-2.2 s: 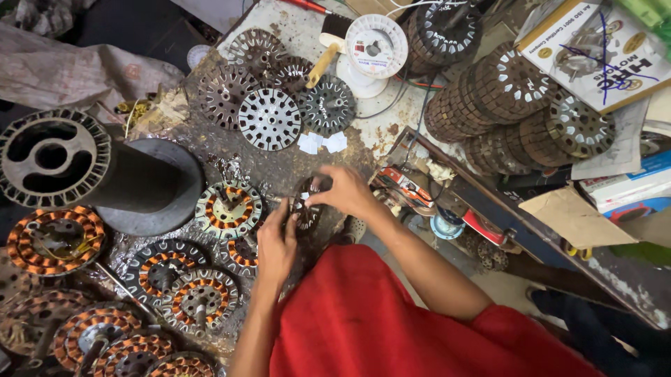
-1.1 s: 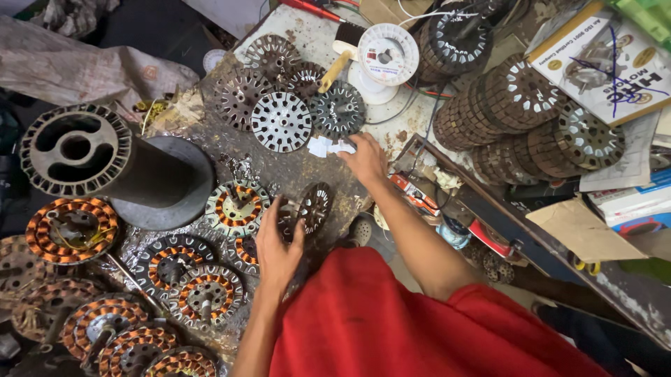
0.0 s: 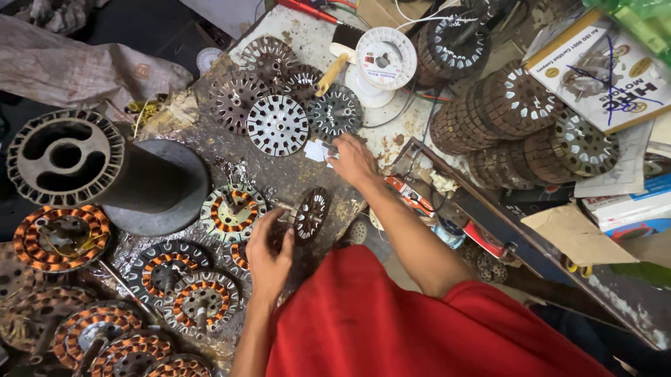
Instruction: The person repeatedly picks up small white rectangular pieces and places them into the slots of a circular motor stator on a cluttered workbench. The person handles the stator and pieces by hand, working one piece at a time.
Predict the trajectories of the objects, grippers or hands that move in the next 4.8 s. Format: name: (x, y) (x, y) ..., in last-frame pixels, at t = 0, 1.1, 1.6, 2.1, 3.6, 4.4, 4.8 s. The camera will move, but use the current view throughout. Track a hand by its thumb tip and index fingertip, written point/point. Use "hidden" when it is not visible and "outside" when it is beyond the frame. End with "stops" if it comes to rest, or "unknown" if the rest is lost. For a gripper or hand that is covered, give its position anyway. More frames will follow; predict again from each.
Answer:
thin dark metal rod: (329, 147) (331, 232) (333, 234) (327, 234) (333, 235) stops
single white insulation piece: (327, 155) (324, 242) (310, 239) (313, 239) (314, 240) (323, 242) (321, 240)
left hand: (288, 232)/(280, 210) (305, 256)/(307, 242) (295, 244)/(296, 239) (305, 248)/(303, 242) (308, 246)/(306, 240) (311, 245)/(310, 236) (311, 240)/(310, 229)
right hand: (328, 161)/(331, 153) (318, 248)/(309, 223) (316, 240)/(311, 233) (315, 244)/(309, 235) (319, 244)/(318, 235) (322, 249)/(319, 237) (321, 242)/(320, 230)

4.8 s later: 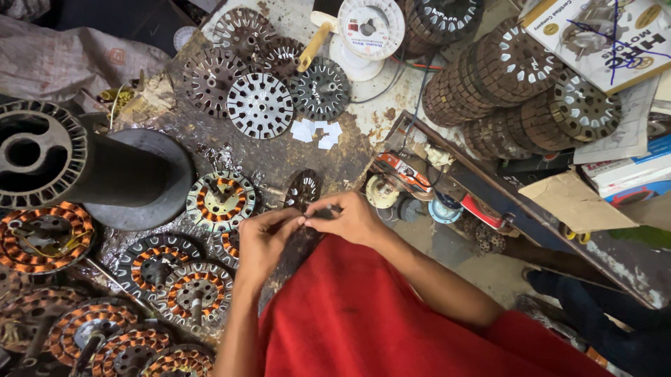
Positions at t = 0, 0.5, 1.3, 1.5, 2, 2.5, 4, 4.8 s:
dark stator with shaft and white slot liners: (302, 192) (301, 196) (299, 202) (297, 203) (298, 199) (298, 191) (303, 152) (303, 152)
thin dark metal rod: (323, 214) (324, 185) (318, 173) (318, 172) (310, 175) (311, 177) (279, 205) (276, 203)
single white insulation piece: (303, 218) (308, 184) (301, 188) (300, 193) hidden hidden hidden hidden
left hand: (300, 220)/(299, 209) (279, 201)/(275, 186) (282, 210)/(281, 197) (278, 215)/(276, 202) (291, 212)/(275, 197) (297, 194)/(285, 193) (286, 221)/(291, 215) (281, 221)/(287, 213)
right hand: (311, 222)/(309, 210) (312, 189)/(315, 179) (303, 194)/(308, 184) (304, 199)/(310, 175) (304, 200)/(293, 176) (306, 195)/(293, 176) (321, 134)/(312, 122) (332, 146)/(310, 131)

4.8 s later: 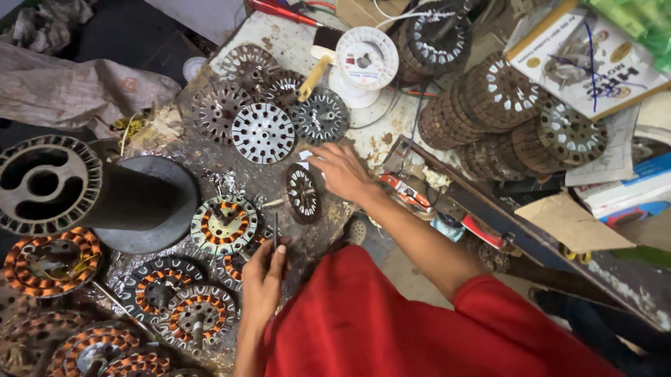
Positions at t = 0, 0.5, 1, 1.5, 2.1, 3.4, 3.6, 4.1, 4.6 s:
bunch of small white insulation pieces: (307, 158) (318, 162) (328, 157) (328, 169) (327, 167) (319, 167) (330, 166) (323, 163) (324, 166)
right hand: (330, 173)/(309, 159) (335, 177)/(314, 167) (322, 180)/(315, 167) (330, 177)/(331, 159) (330, 179)/(340, 148) (315, 177)/(312, 163) (330, 174)/(328, 158) (315, 175)/(331, 148) (323, 172)/(325, 158)

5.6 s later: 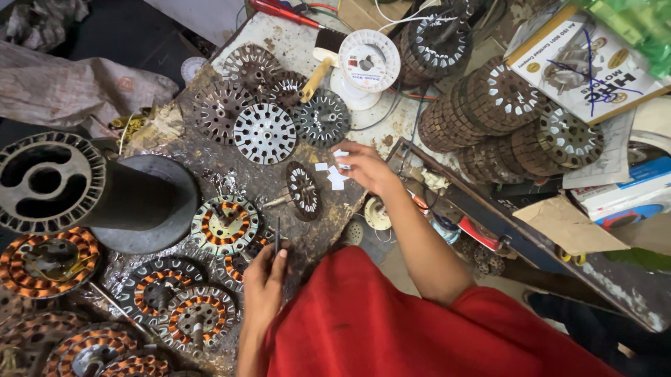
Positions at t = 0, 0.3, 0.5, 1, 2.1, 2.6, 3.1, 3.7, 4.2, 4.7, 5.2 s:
bunch of small white insulation pieces: (335, 173) (345, 172) (336, 177) (334, 177) (336, 178) (355, 181) (336, 173) (332, 169) (361, 178) (335, 176) (319, 166)
right hand: (340, 160)/(335, 149) (362, 153)/(355, 156) (347, 160)/(350, 163) (343, 172)/(348, 167) (335, 191)/(342, 179) (352, 171)/(352, 174) (331, 170)/(338, 169) (328, 174)/(334, 170) (348, 161)/(345, 177) (332, 183)/(339, 182) (321, 169)/(323, 158)

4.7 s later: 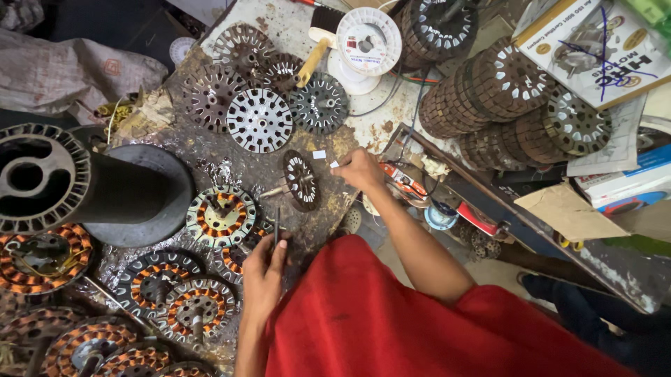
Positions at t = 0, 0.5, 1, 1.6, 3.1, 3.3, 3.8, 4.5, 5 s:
dark stator with shaft and white slot liners: (301, 180) (301, 180) (301, 180) (301, 180) (309, 181) (300, 153) (304, 170) (326, 170) (330, 187)
thin dark metal rod: (277, 226) (273, 226) (275, 228) (306, 264) (234, 297) (243, 297) (272, 307) (333, 319) (344, 331)
bunch of small white insulation pieces: (337, 164) (320, 154) (317, 156) (366, 196) hidden hidden (334, 162) (390, 266) hidden
left hand: (284, 244)/(287, 235) (279, 243)/(283, 234) (282, 245)/(284, 237) (313, 274)/(314, 265) (246, 319)/(251, 303) (250, 323)/(255, 307) (276, 333)/(281, 320) (332, 338)/(326, 321) (351, 348)/(352, 338)
right hand: (333, 171)/(341, 170) (322, 157)/(324, 145) (320, 165)/(326, 157) (366, 183)/(356, 190) (306, 173)/(304, 162) (305, 157)/(300, 145) (320, 182)/(316, 153) (381, 244)/(383, 258) (332, 154)/(340, 139)

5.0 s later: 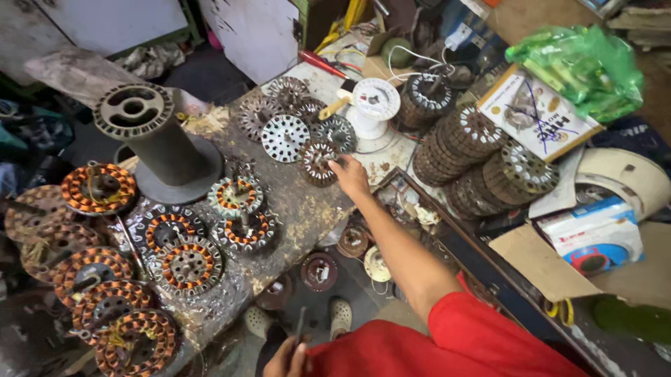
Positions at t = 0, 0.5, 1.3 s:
dark stator with shaft and white slot liners: (320, 162) (325, 174) (295, 139)
thin dark metal rod: (300, 326) (264, 292) (249, 289)
left hand: (302, 345)/(306, 337) (257, 312)/(260, 305) (243, 306)/(243, 294)
right hand: (330, 162)/(340, 156) (350, 151)/(346, 161) (319, 141)/(322, 137)

